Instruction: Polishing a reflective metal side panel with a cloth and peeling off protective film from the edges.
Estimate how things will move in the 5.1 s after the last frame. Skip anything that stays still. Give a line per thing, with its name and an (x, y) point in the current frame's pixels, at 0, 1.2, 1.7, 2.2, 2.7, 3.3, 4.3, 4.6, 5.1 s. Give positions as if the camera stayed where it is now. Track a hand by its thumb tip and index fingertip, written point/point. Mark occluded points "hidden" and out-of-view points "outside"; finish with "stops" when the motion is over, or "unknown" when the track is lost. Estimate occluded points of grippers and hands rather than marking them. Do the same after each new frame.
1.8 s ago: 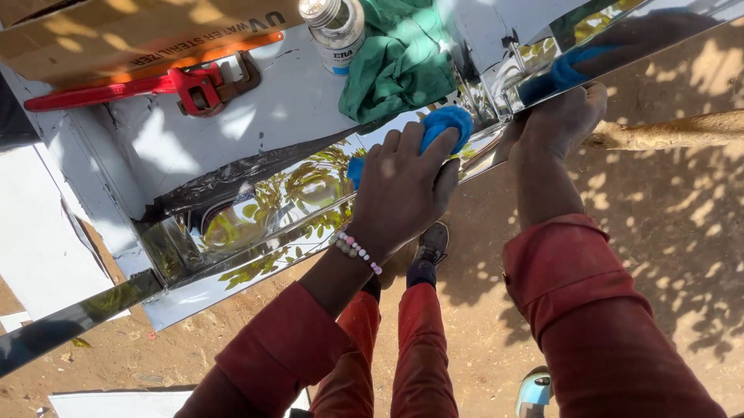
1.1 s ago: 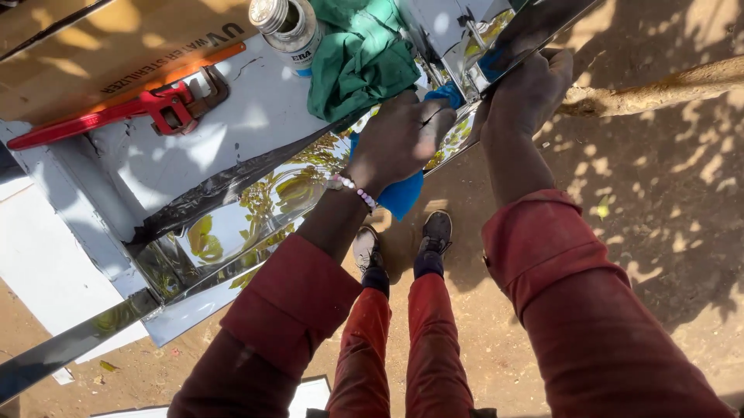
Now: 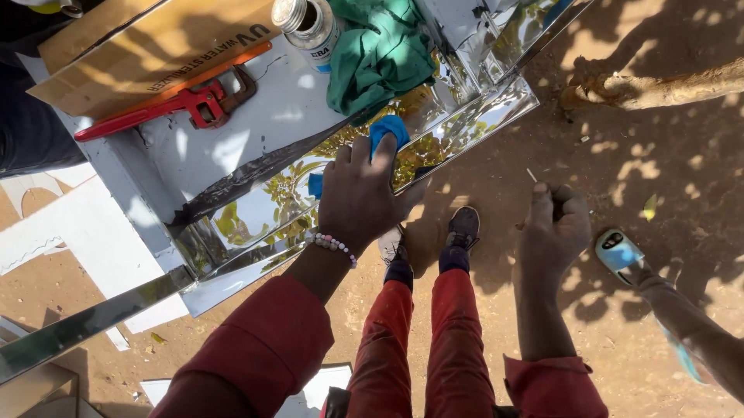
blue cloth: (385, 135) (389, 129) (389, 130) (391, 131) (391, 131) (393, 131) (459, 111) (475, 94) (463, 85)
thin metal pins: (534, 178) hidden hidden (549, 98) (548, 100) hidden (497, 194) (516, 188) (534, 101)
left hand: (431, 183)/(391, 140) (434, 182)/(395, 137) (435, 181)/(399, 137) (432, 181)/(397, 140) (436, 183)/(397, 138) (436, 184)/(399, 140) (484, 172)/(472, 126) (496, 146)/(496, 94) (506, 135)/(473, 94)
right hand: (543, 185)/(539, 188) (546, 87)/(538, 91) (546, 87)/(544, 91) (542, 92)/(540, 99) (539, 93)/(539, 98) (549, 91)/(547, 93) (506, 205)/(506, 201) (524, 199)/(525, 200) (525, 100)/(526, 95)

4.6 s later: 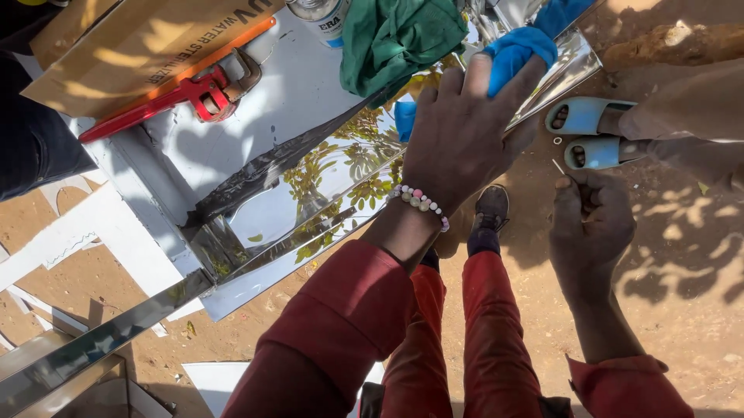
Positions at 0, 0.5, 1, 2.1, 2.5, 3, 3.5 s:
blue cloth: (511, 58) (496, 48) (496, 47) (494, 55) (346, 171) (476, 48) (300, 200)
thin metal pins: (559, 168) (588, 62) (581, 66) hidden hidden hidden hidden
left hand: (535, 119)/(539, 57) (549, 106)/(509, 58) (545, 105)/(512, 53) (544, 117)/(503, 68) (395, 202)/(359, 182) (547, 78)/(486, 66) (330, 214)/(313, 211)
right hand: (569, 181)/(571, 182) (575, 61)/(577, 54) (571, 69)/(569, 67) outside (638, 9)/outside outside outside

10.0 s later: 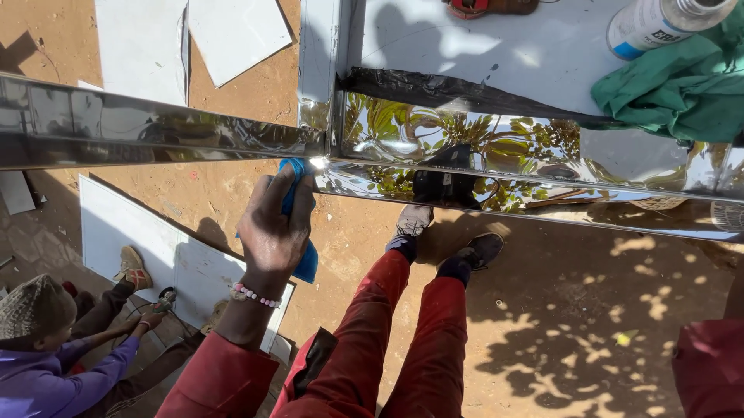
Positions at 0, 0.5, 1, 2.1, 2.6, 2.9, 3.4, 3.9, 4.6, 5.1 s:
blue cloth: (293, 192) (294, 194) (332, 244) (323, 198) (318, 204) (315, 200) (314, 198) (289, 164) (289, 199) (293, 209)
thin metal pins: hidden hidden hidden hidden hidden hidden hidden (304, 158) (346, 166) (361, 190)
left hand: (302, 184)/(301, 176) (299, 195)/(296, 193) (303, 202)/(317, 215) (309, 152)/(320, 156) (303, 147)/(310, 158) (303, 149)/(308, 159) (299, 149)/(304, 158) (304, 146)/(309, 157) (291, 165)/(290, 167) (287, 166)/(288, 168)

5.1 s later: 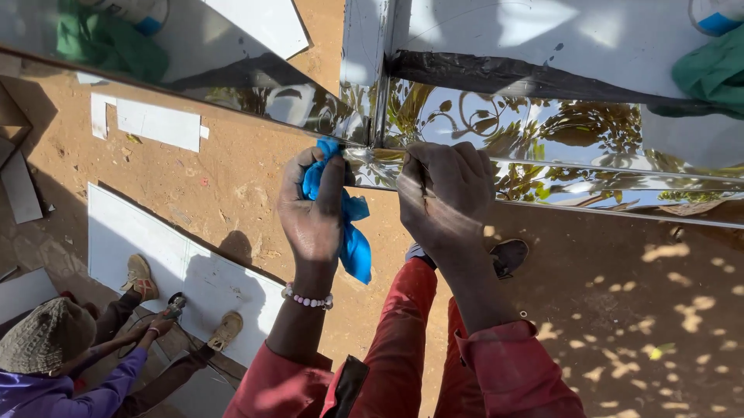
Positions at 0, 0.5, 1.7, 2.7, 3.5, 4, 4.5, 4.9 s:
blue cloth: (341, 207) (338, 198) (341, 204) (339, 211) (337, 219) (340, 222) (341, 216) (342, 215)
left hand: (336, 159)/(335, 162) (343, 169)/(340, 159) (344, 179)/(334, 172) (336, 186)/(343, 176) (348, 186)/(337, 174) (340, 178)/(355, 189) (345, 181)/(340, 178) (349, 189)/(341, 181)
right hand: (415, 157)/(410, 159) (413, 163)/(409, 164) (712, 159)/(718, 153) (714, 163)/(711, 157) (705, 167)/(706, 156) (708, 166)/(707, 159) (707, 167)/(707, 159) (710, 169)/(714, 163)

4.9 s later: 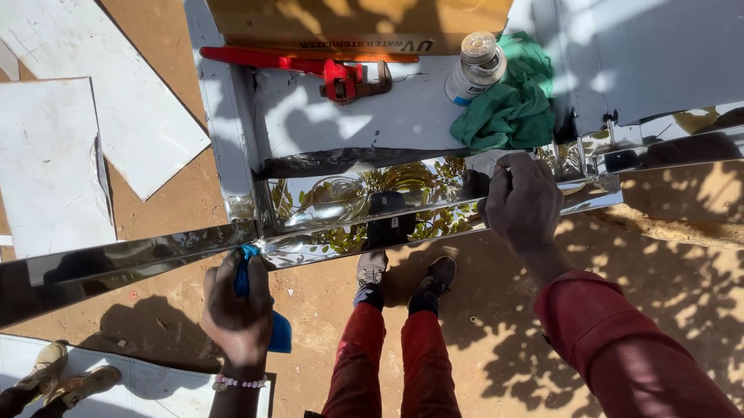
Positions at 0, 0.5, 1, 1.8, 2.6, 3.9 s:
blue cloth: (253, 290) (326, 224) (284, 233) (383, 201) stops
left hand: (252, 266)/(246, 260) (398, 201)/(386, 188) (373, 206)/(360, 221) (459, 191)/(452, 199) (476, 189)/(457, 201) (461, 221)/(422, 196)

